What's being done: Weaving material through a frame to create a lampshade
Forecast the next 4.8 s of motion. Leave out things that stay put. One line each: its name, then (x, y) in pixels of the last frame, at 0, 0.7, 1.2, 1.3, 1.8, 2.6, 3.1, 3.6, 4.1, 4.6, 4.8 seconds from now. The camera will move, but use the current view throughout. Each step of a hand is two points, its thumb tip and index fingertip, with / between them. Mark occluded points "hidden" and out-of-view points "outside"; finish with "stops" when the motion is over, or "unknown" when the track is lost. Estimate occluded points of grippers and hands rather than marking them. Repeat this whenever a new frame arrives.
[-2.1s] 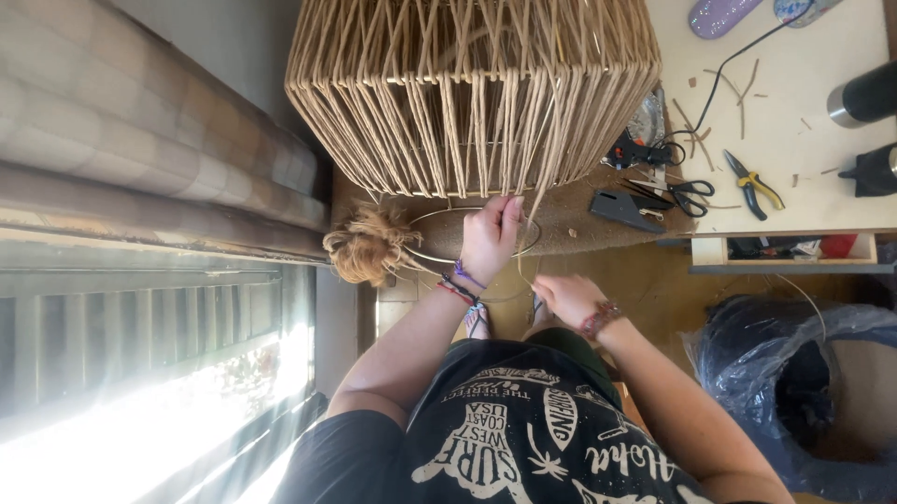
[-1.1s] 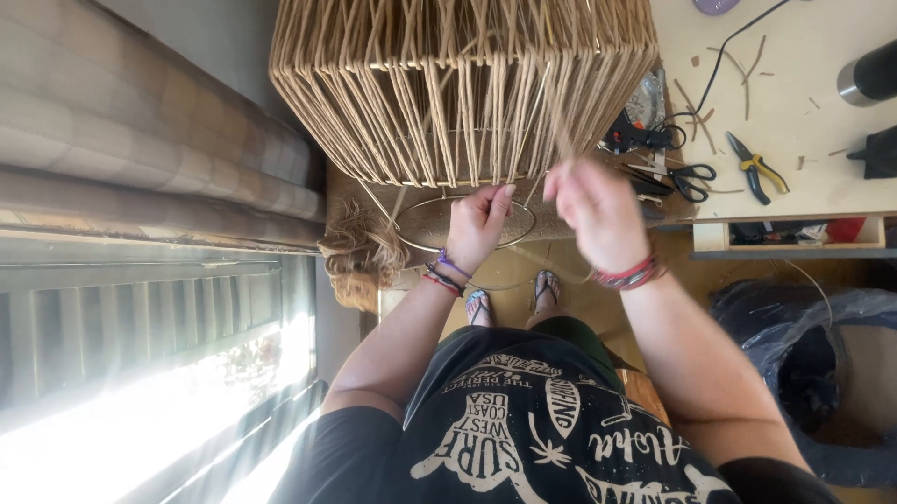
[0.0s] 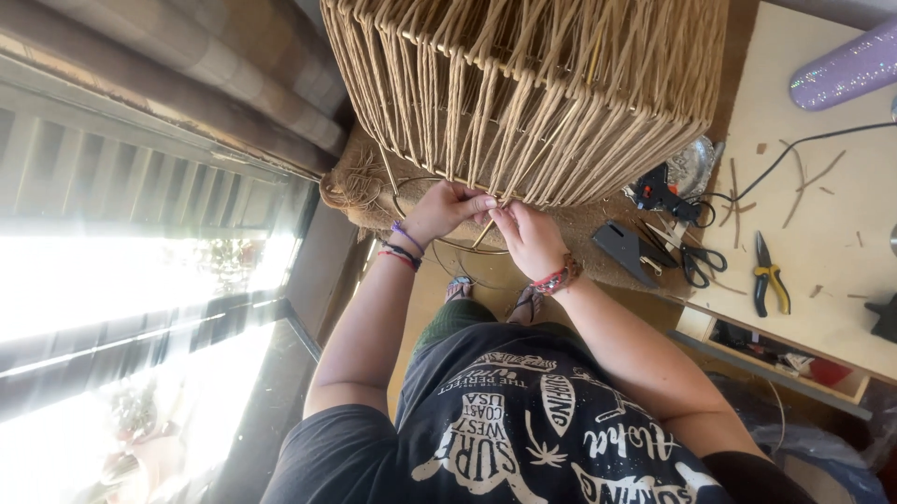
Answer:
woven wire-frame lampshade: (524, 92) (509, 84) (501, 78) stops
long tan weaving cord: (496, 210) (490, 210) (536, 147) (534, 146) (524, 148) (538, 223) (582, 194) (510, 265) (511, 261) (500, 260) (506, 264)
left hand: (497, 202)/(483, 223) (534, 145)/(538, 136) (504, 95)/(518, 88) (506, 102)/(517, 83) (467, 205)/(459, 178) (476, 197)/(522, 186) (496, 199)/(517, 203) (491, 216)/(507, 236) (494, 225)/(507, 243) (493, 227)/(502, 244) (491, 228)/(502, 251)
right hand: (492, 216)/(498, 220) (478, 217)/(487, 223) (528, 145)/(531, 142) (522, 146)/(525, 141) (517, 179)/(507, 180) (542, 289)/(526, 291) (603, 259)/(595, 289) (506, 304)/(515, 317) (513, 295)/(524, 300) (509, 287)/(512, 294) (521, 306)/(530, 302)

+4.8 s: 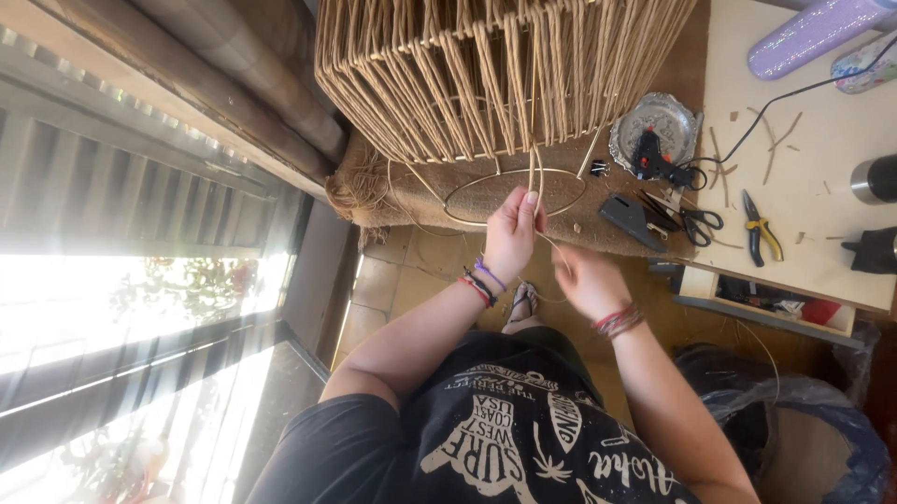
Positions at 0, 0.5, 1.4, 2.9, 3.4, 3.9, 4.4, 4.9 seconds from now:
long tan weaving cord: (541, 231) (523, 209) (536, 216) (531, 200) (539, 198) (537, 197) (542, 196) (552, 187)
right hand: (556, 274)/(563, 269) (546, 289)/(555, 287) (544, 288)/(555, 296) (564, 286)/(561, 284) (566, 279)/(569, 280) (566, 273)/(567, 275) (565, 265)/(566, 260) (557, 249)/(550, 223)

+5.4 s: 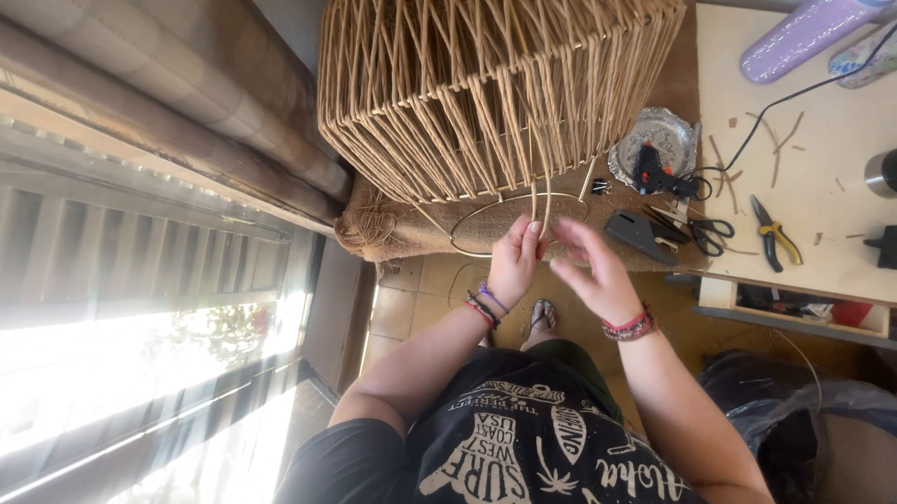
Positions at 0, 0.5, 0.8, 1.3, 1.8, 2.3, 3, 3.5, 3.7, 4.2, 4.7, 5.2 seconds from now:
long tan weaving cord: (547, 216) (600, 320) (592, 300) (615, 195) (708, 124) (641, 126) (660, 177) (640, 175) (645, 175) (651, 202) (575, 298) (563, 302)
left hand: (536, 222)/(541, 245) (531, 221)/(551, 219) (529, 214)/(547, 222) (541, 210)/(540, 207) (535, 210)/(545, 189) (528, 210)/(532, 194) (556, 246)/(546, 246) (560, 289)/(553, 303) (583, 319)/(563, 320) (564, 256)/(580, 274) (575, 268)/(590, 232) (567, 269)/(586, 248)
right hand: (549, 267)/(554, 229) (653, 261)/(641, 234) (634, 233)/(617, 207) (678, 204)/(676, 203) (569, 159)/(555, 154) (548, 214)/(543, 215) (618, 275)/(610, 280) (575, 259)/(564, 261) (561, 288)/(561, 287) (577, 303)/(570, 299) (585, 337)/(594, 358) (582, 356)/(584, 367)

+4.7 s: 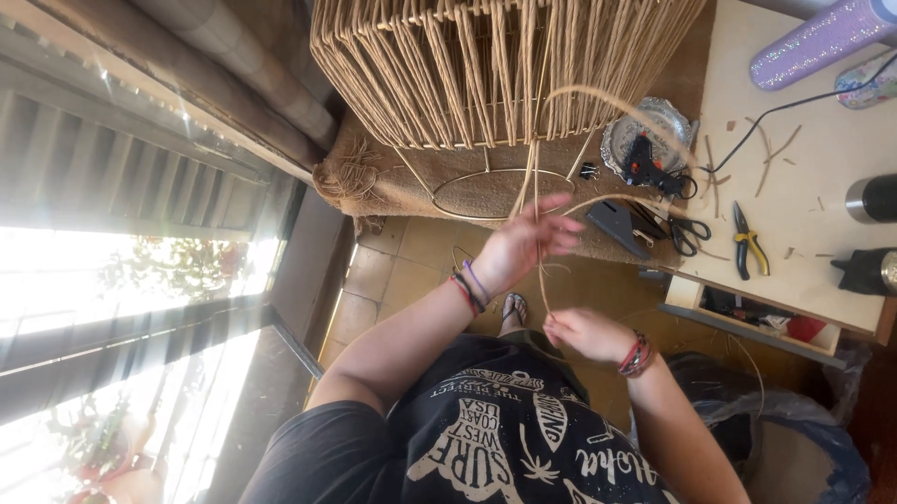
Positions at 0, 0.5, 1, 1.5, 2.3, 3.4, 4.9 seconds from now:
woven wire-frame lampshade: (502, 70) (502, 70) (502, 70) (502, 70) (534, 29) (515, 60) (515, 60)
long tan weaving cord: (542, 273) (531, 276) (551, 227) (510, 213) (520, 159) (464, 197) (448, 215)
left hand: (546, 241)/(567, 208) (539, 242)/(561, 224) (546, 266)/(561, 230) (515, 227)/(521, 245) (541, 165)/(536, 177) (493, 215)/(490, 236) (473, 261)/(469, 263)
right hand: (547, 313)/(552, 334) (541, 332)/(542, 343) (545, 269)/(535, 263) (566, 226)/(571, 204) (584, 119)/(588, 139) (610, 169)/(617, 164) (495, 256)/(482, 211)

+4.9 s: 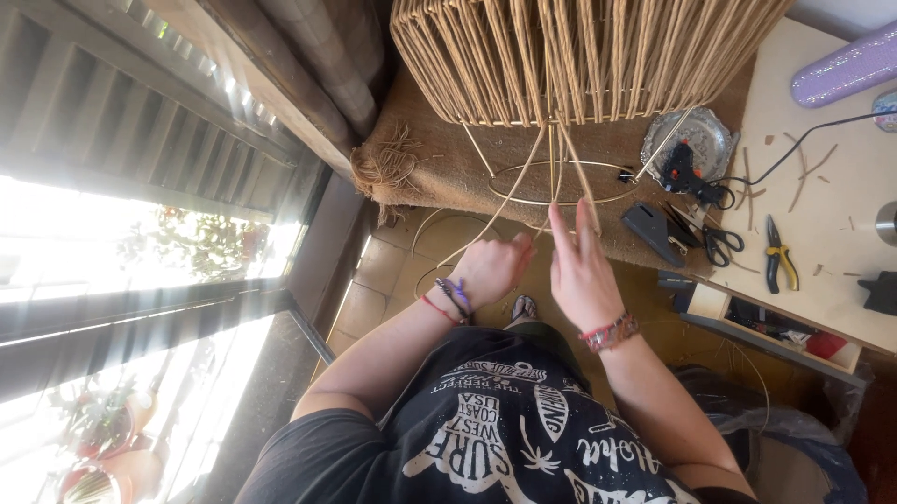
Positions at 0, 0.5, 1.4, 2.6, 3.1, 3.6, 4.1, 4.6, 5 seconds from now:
long tan weaving cord: (505, 207) (542, 239) (565, 219) (495, 226) (531, 196) (522, 189) (501, 185) (526, 197) (498, 173)
left hand: (528, 255)/(522, 256) (548, 190)/(563, 202) (551, 248)/(569, 211) (450, 273)/(463, 269) (594, 183)/(569, 178) (505, 192)/(500, 215) (544, 203)/(547, 206) (541, 167)/(536, 180) (510, 208)/(526, 202)
right hand: (555, 251)/(550, 203) (562, 268)/(544, 258) (559, 242)/(544, 246) (538, 184)/(551, 195) (542, 189)/(547, 199) (524, 189)/(537, 201) (532, 189)/(541, 200) (539, 191)/(549, 202) (528, 190)/(536, 200)

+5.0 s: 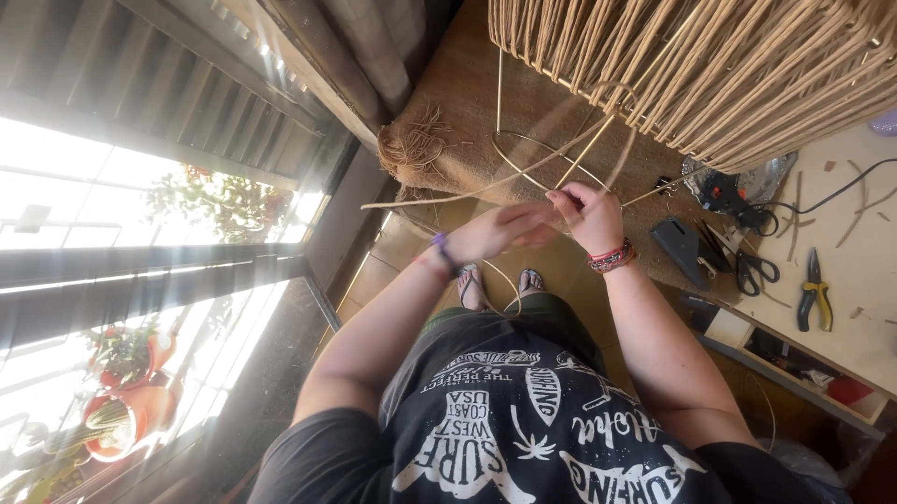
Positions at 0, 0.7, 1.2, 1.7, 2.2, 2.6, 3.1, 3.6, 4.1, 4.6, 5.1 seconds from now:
long tan weaving cord: (526, 174) (538, 218) (528, 163) (519, 157) (514, 157) (532, 209) (551, 201) (567, 243) (676, 245) (649, 226) (622, 215)
left hand: (531, 215)/(549, 210) (504, 248)/(494, 251) (600, 176)/(598, 177) (644, 178)/(630, 136) (591, 164)/(572, 181) (532, 215)/(528, 213) (511, 231)/(504, 238) (556, 197)/(556, 202) (598, 163)/(593, 158) (605, 204)/(608, 180) (567, 203)/(577, 197)
right hand: (554, 195)/(561, 206) (551, 197)/(561, 207) (559, 204)/(560, 205) (557, 199)/(565, 205) (571, 209)/(575, 217) (558, 200)/(565, 210) (554, 199)/(559, 204) (566, 202)/(570, 211) (566, 201)/(571, 207) (572, 193)/(565, 185) (577, 208)/(577, 206)

